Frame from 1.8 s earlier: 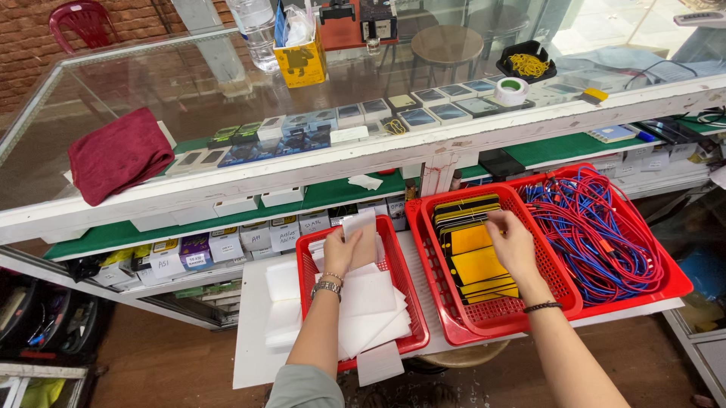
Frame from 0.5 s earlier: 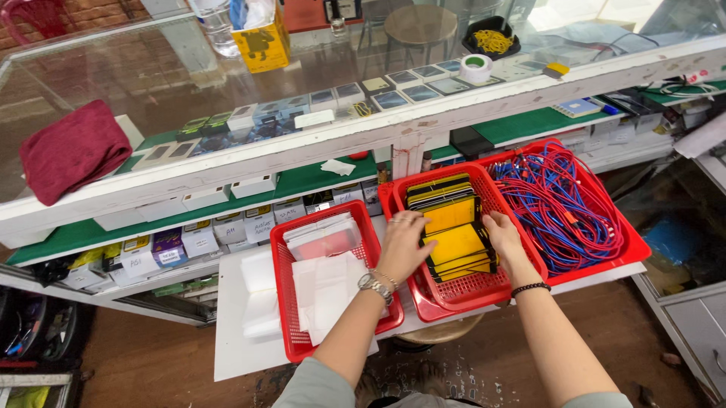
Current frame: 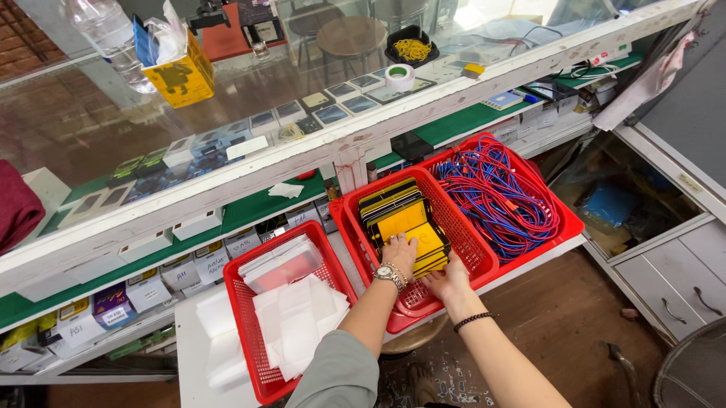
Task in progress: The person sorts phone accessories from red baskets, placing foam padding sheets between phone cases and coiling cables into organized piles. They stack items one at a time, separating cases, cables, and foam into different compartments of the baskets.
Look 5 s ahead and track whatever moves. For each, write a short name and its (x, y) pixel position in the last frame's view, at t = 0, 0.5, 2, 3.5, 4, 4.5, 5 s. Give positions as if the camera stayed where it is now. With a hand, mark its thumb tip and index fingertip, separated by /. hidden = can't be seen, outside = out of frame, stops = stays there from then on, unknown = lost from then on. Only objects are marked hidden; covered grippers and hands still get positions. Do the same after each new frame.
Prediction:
stack of yellow phone screen panels: (420, 247) (418, 238) (410, 228) (355, 217) (302, 230) (296, 249) (310, 234)
left hand: (412, 282)/(412, 240) (409, 267)/(414, 233) (396, 224)/(393, 206) (353, 208)/(351, 200) (306, 220)/(314, 220) (295, 240)/(316, 228) (295, 235)/(329, 212)
right hand: (450, 245)/(435, 256) (442, 248)/(433, 255) (416, 233)/(421, 212) (361, 238)/(349, 224) (333, 231)/(336, 214) (309, 126)/(311, 124) (341, 203)/(339, 210)

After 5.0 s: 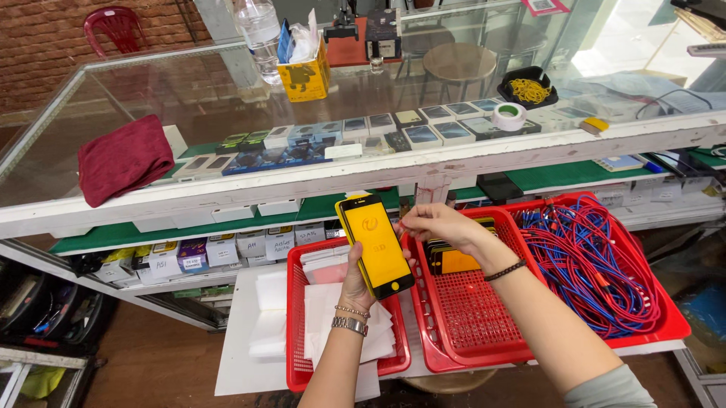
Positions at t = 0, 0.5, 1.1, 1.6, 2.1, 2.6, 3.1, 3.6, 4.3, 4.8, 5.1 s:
stack of yellow phone screen panels: (375, 245) (430, 260) (472, 262) stops
left hand: (359, 240)/(394, 228) (431, 260)/(433, 257) (447, 244)/(419, 209) (329, 292)/(324, 288) (329, 273)/(322, 276) (361, 294)/(337, 277) (370, 297)/(356, 277) (373, 310)/(362, 287) (356, 299)/(347, 289) (345, 302)/(334, 279) (349, 296)/(350, 288)
right hand: (408, 221)/(404, 228) (449, 276)/(438, 277) (477, 247)/(463, 255) (395, 292)/(382, 269) (368, 299)/(375, 304) (368, 354)/(385, 350) (368, 320)/(379, 340) (381, 310)/(376, 318) (374, 319)/(404, 325) (369, 323)/(386, 312) (376, 324)/(406, 309)

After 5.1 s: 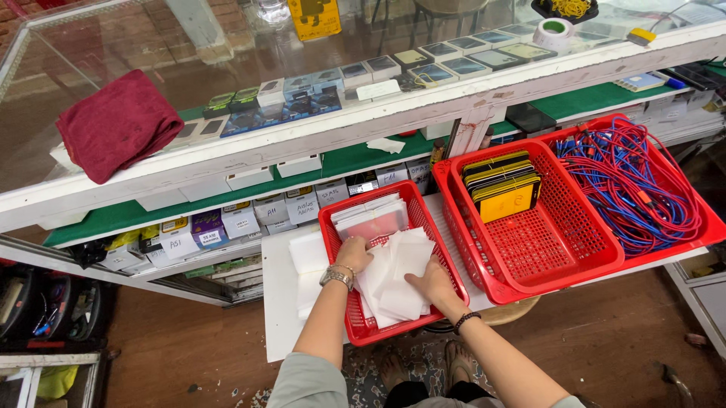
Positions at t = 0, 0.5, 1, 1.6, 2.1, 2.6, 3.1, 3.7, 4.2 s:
stack of white foam sleeves: (395, 275) (414, 226) (445, 204) (422, 241) (394, 249) (383, 245) (384, 237) (379, 241) (370, 240)
left hand: (372, 253)/(370, 245) (376, 200)/(381, 196) (401, 290)/(382, 263) (384, 255)/(377, 244) (379, 248)/(372, 235) (387, 268)/(357, 224) (392, 253)/(360, 228) (388, 262)/(354, 235) (376, 253)/(356, 239)
right hand: (404, 275)/(430, 257) (418, 230)/(421, 209) (444, 206)/(443, 194) (431, 236)/(422, 229) (400, 242)/(394, 231) (391, 256)/(405, 202) (409, 223)/(400, 221) (414, 215)/(399, 216) (401, 227)/(392, 224)

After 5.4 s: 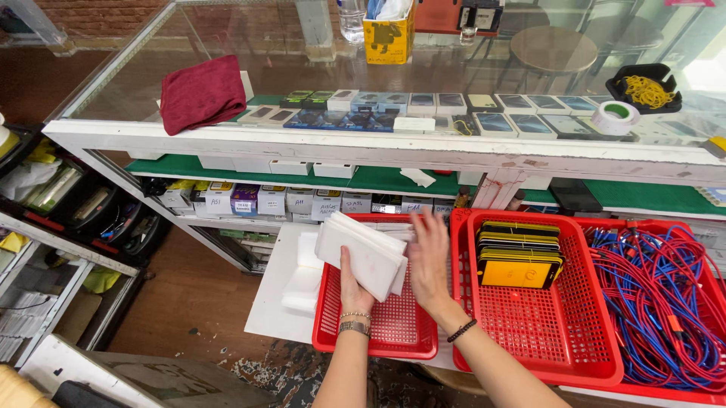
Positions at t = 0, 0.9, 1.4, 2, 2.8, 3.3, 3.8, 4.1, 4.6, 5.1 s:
stack of white foam sleeves: (363, 253) (376, 249) (335, 282) (327, 265) (301, 276) (281, 277) stops
stack of sleeved phone screens: (379, 239) (379, 239) (379, 239) (379, 239) (379, 239) (363, 252) (367, 256) (372, 266) (333, 243) (366, 281)
left hand: (344, 248)/(364, 238) (367, 244)/(375, 234) (355, 278)/(348, 255) (341, 259)/(340, 242) (306, 271)/(284, 257) (382, 276)/(380, 281) (385, 235)/(401, 238) (377, 232)/(390, 235) (315, 234)/(325, 227) (364, 272)/(348, 247)
right hand: (401, 249)/(403, 219) (395, 236)/(394, 239) (370, 221)/(365, 212) (357, 246)/(362, 240) (406, 255)/(410, 239) (404, 273)/(406, 257) (395, 263)/(401, 251) (388, 276)/(394, 272) (385, 315)/(392, 296) (385, 266)/(398, 253)

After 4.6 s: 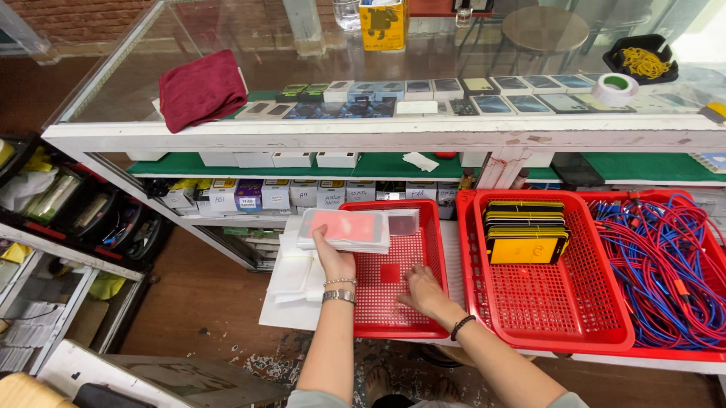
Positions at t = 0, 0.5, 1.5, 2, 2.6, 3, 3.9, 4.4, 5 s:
stack of sleeved phone screens: (345, 229) (383, 264) (395, 271) stops
orange phone screen panel: hidden hidden (413, 217) (532, 231) (540, 281) stops
orange phone screen panel: hidden hidden hidden hidden hidden (378, 244) (403, 224) (535, 235) (545, 298)
white foam sleeve: hidden hidden (415, 238) (417, 278) (414, 291) (414, 291) (414, 291) hidden hidden
white foam sleeve: hidden hidden hidden hidden hidden (377, 245) (407, 235) (425, 283) (416, 299)
left hand: (321, 226)/(330, 218) (372, 260)/(355, 237) (410, 223)/(417, 225) (424, 261)/(422, 263) (387, 266)/(366, 259) (374, 239)/(365, 232) (398, 228)/(403, 228) (423, 258)/(414, 258) (384, 243)/(378, 223)
right hand: (395, 301)/(401, 282) (392, 253)/(403, 240) (423, 251)/(423, 243) (563, 213)/(562, 210) (516, 237)/(521, 224) (407, 255)/(414, 234) (412, 259)/(411, 252) (556, 211)/(554, 208) (477, 235)/(480, 220)

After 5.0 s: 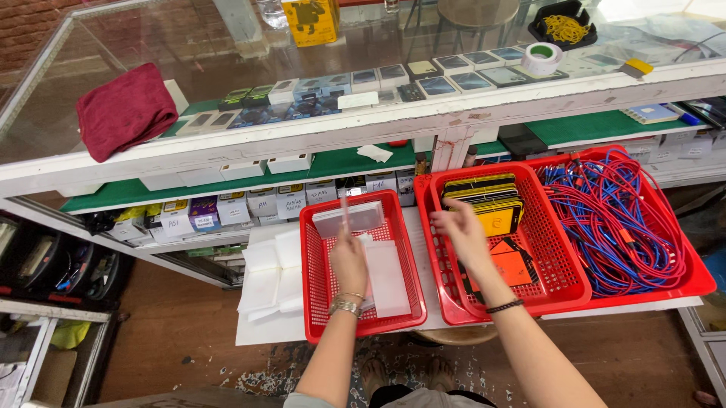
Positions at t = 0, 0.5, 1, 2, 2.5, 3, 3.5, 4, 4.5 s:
stack of sleeved phone screens: (362, 272) (362, 272) (362, 272) (362, 272) (349, 256) (352, 252) (348, 265) stops
orange phone screen panel: (345, 222) (375, 236) (405, 242) (484, 268) (476, 264) stops
orange phone screen panel: hidden hidden hidden hidden hidden hidden hidden (353, 264) (376, 221)
white foam sleeve: (345, 222) (378, 233) (410, 257) (390, 276) (390, 266) (376, 272) (383, 240) (360, 265) (360, 265)
white foam sleeve: hidden hidden hidden hidden hidden hidden hidden (355, 263) (378, 228)
left hand: (354, 239)/(345, 221) (363, 205)/(371, 202) (404, 239)/(406, 239) (362, 262)/(351, 260) (379, 258)/(335, 258) (380, 249)/(361, 250) (364, 265)/(342, 255) (338, 249)/(332, 238) (373, 223)/(377, 223)
right hand: (442, 216)/(443, 202) (389, 240)/(383, 231) (412, 203)/(408, 200) (476, 218)/(486, 201) (382, 291)/(381, 277) (364, 288)/(376, 262) (395, 273)/(404, 247) (366, 276)/(376, 261) (391, 248)/(393, 237)

